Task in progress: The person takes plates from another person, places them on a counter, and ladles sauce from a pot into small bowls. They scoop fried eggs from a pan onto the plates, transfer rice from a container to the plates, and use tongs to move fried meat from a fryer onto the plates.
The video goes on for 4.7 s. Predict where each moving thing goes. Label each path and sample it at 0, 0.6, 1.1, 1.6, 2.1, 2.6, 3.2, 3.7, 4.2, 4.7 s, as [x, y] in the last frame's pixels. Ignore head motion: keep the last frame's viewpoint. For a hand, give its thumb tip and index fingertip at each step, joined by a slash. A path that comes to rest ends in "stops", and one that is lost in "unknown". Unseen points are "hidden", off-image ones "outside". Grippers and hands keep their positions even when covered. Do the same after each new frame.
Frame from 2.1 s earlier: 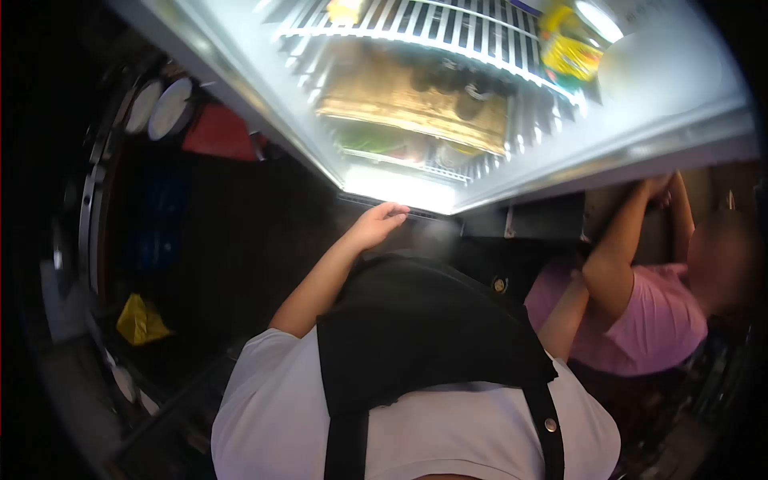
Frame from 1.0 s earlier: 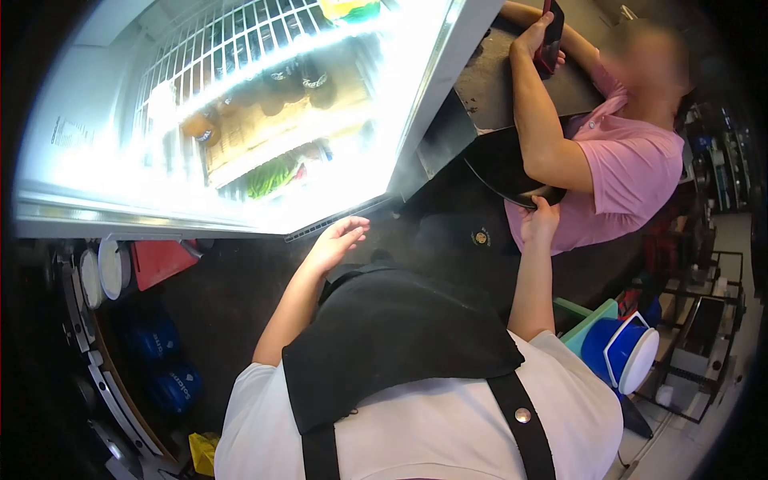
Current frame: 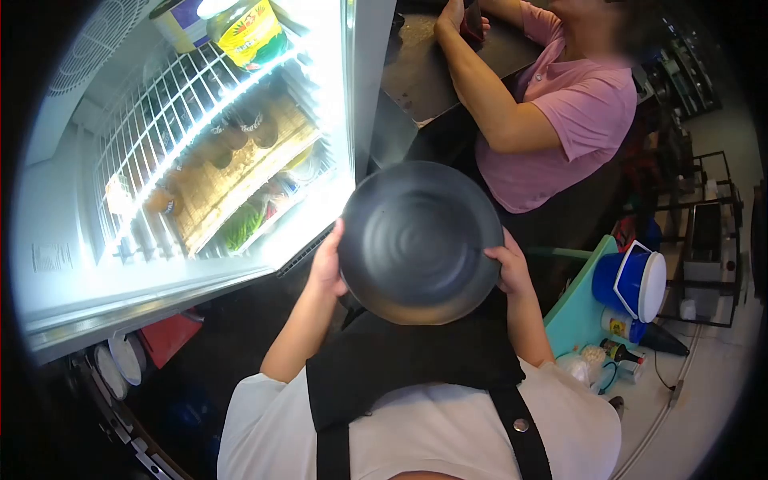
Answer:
black plate: [420, 242] [393, 235] [365, 267] [352, 255] [345, 254] [362, 247] [388, 236] hidden hidden hidden
black plate: hidden hidden hidden [460, 143] [474, 154] [482, 188] [401, 242] [376, 231] [365, 252] [364, 270]
left hand: [337, 217]/[367, 216] [294, 282]/[324, 248] [287, 326]/[305, 289] [265, 288]/[286, 262] [261, 269]/[285, 249] [277, 246]/[303, 230] [328, 241]/[339, 239] [324, 278]/[331, 255] [346, 321]/[342, 299] [364, 342]/[355, 323]
right hand: [490, 243]/[483, 219] outside/[478, 12] [455, 56]/[457, 68] [511, 154]/[515, 142] [518, 176]/[521, 164] [536, 217]/[536, 195] [468, 226]/[463, 199] [491, 131]/[483, 129] [443, 32]/[445, 14] [433, 27]/[434, 6]

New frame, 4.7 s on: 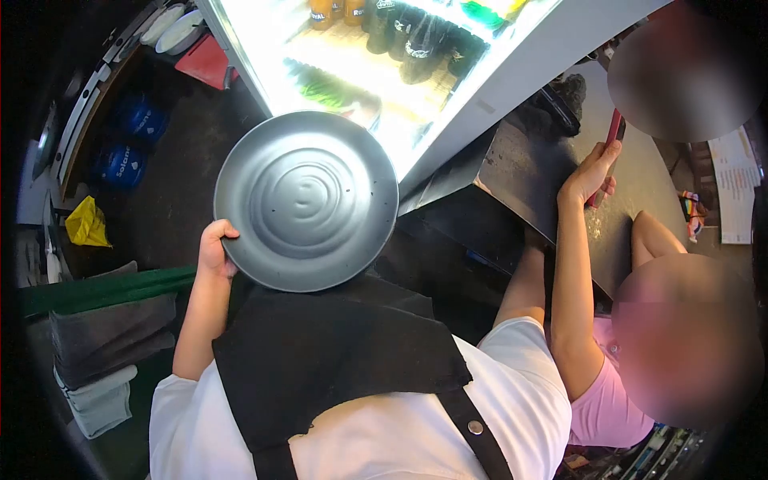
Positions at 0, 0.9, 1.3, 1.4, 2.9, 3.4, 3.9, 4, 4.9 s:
black plate: [306, 202] [312, 203] [306, 206] [304, 209] [256, 160] [168, 147] [129, 150] [122, 143] [73, 151]
small black bowl: hidden hidden hidden hidden hidden hidden [153, 89] [149, 91] [84, 120]
left hand: [232, 224]/[249, 211] [238, 224]/[256, 210] [235, 232]/[253, 217] [236, 233]/[253, 219] [193, 187]/[207, 179] [138, 175]/[144, 168] [110, 180]/[114, 174] [103, 170]/[108, 164] [64, 171]/[68, 171]
right hand: [588, 175]/[610, 163] [592, 176]/[609, 169] [595, 169]/[612, 168] [592, 172]/[611, 167] [613, 183]/[616, 169] [303, 94]/[304, 97] [147, 85]/[147, 87] [140, 90]/[142, 91] [77, 125]/[81, 122]

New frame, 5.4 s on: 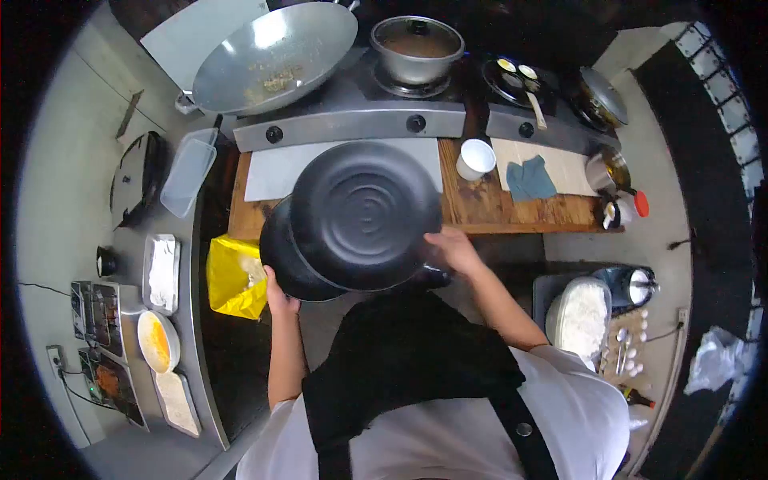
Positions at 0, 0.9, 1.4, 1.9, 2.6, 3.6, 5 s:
black plate: [292, 262] [294, 184] stops
black plate: [366, 215] [398, 183] stops
small black bowl: [434, 274] [430, 229] [424, 235] [435, 235] [344, 171] hidden [459, 145]
glass pot lid: [416, 37] [416, 37] [416, 37] [416, 37] [416, 37] hidden [527, 188]
left hand: [265, 262]/[280, 252] [259, 208]/[273, 208] [266, 211]/[277, 224] [256, 216]/[262, 221] [335, 160]/[352, 161] unknown
right hand: [428, 235]/[428, 242] [432, 197]/[434, 207] [426, 201]/[429, 215] [437, 202]/[438, 214] [411, 33]/[411, 27] unknown

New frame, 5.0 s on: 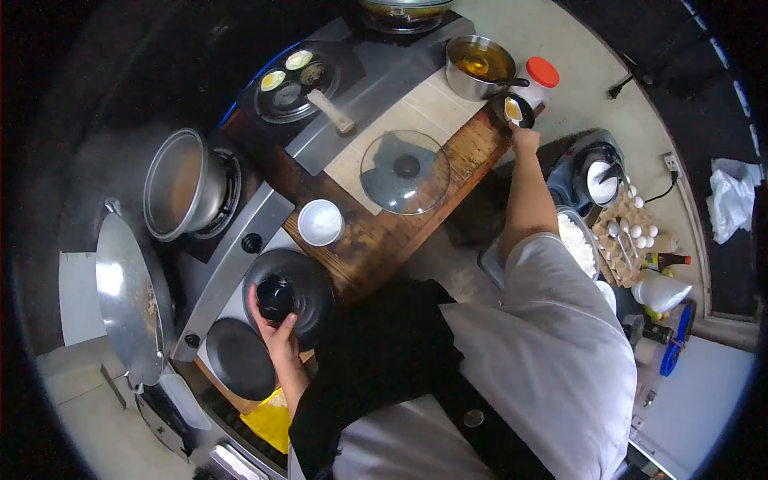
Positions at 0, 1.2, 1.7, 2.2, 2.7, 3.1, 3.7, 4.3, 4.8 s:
small black bowl: [275, 298] [222, 317] [233, 340] [216, 318] [200, 302] [189, 287] [176, 277] [164, 267] hidden
white plastic scoop: [514, 113] [282, 80] [162, 190] [190, 194] [167, 178] [181, 186] [186, 187] [155, 201] [156, 227]
left hand: [298, 313]/[255, 282] [243, 329]/[206, 305] [252, 344]/[216, 331] [237, 323]/[198, 312] [219, 306]/[182, 297] [206, 289]/[170, 283] unknown
right hand: [512, 121]/[526, 124] [307, 102]/[307, 93] [167, 181]/[171, 173] [182, 173]/[185, 173] [170, 160]/[171, 158] [177, 156]/[180, 154] [188, 163]/[192, 161] [161, 171]/[163, 173] [153, 192]/[155, 192]

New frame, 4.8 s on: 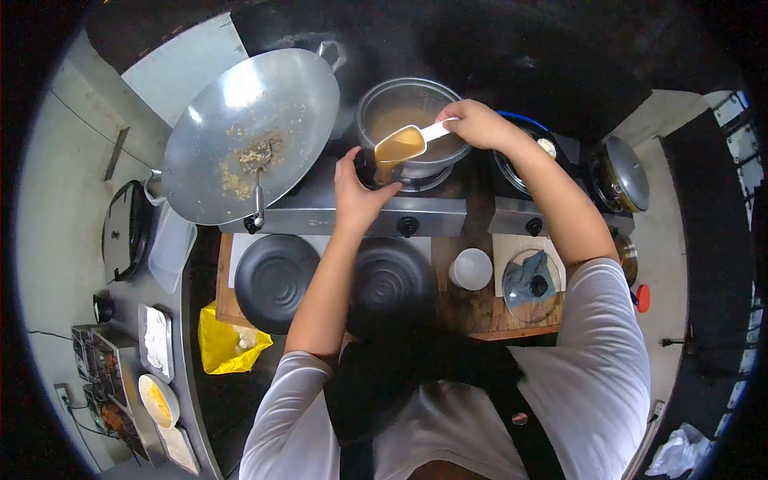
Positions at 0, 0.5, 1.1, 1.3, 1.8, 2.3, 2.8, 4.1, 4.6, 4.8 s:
small black bowl: hidden hidden [378, 168] [363, 178] [366, 171] [390, 136] [395, 137] [361, 245] [364, 262] [366, 260]
white plastic scoop: [408, 142] [405, 149] [420, 110] [408, 118] [398, 119] [419, 111] [427, 107] [451, 145] [441, 145] [434, 145]
right hand: [445, 123]/[439, 122] [452, 140]/[447, 135] [442, 104]/[442, 103] [427, 112]/[428, 111] [429, 114]/[425, 116] [462, 100]/[454, 101] [480, 103]/[470, 98] [477, 177]/[475, 165] [467, 174]/[465, 163] [462, 173]/[460, 162]

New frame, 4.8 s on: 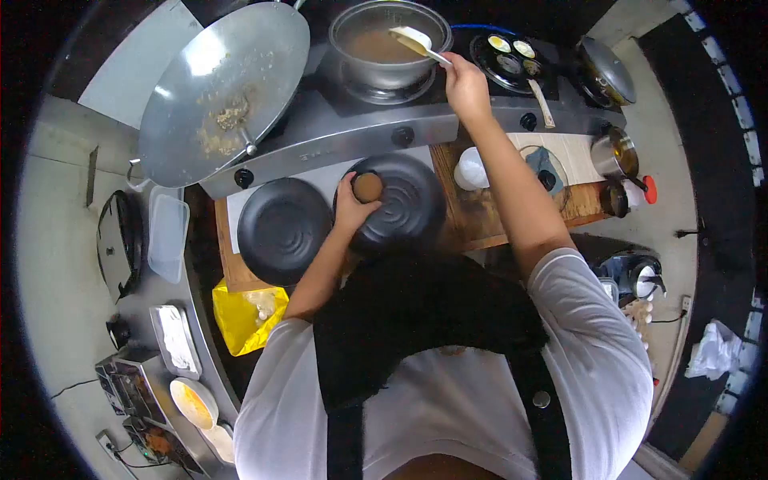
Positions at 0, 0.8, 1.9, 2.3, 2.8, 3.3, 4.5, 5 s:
glass pot lid: [544, 176] [544, 176] [544, 176] [544, 176] [556, 193] [476, 66] [395, 33] [395, 33]
white plastic scoop: [415, 43] [410, 45] [622, 202] stops
left hand: [377, 200]/[353, 170] [378, 205]/[349, 174] [439, 192]/[438, 175] [428, 200]/[427, 184] [389, 209]/[387, 194] [346, 227]/[341, 212] [483, 150]/[484, 141] [544, 91]/[544, 100]
right hand: [449, 62]/[445, 53] [442, 61]/[439, 54] [624, 212]/[626, 211] [583, 187]/[591, 179] [564, 191]/[572, 184] [481, 46]/[485, 34] [522, 164]/[524, 157] [574, 283]/[575, 278]

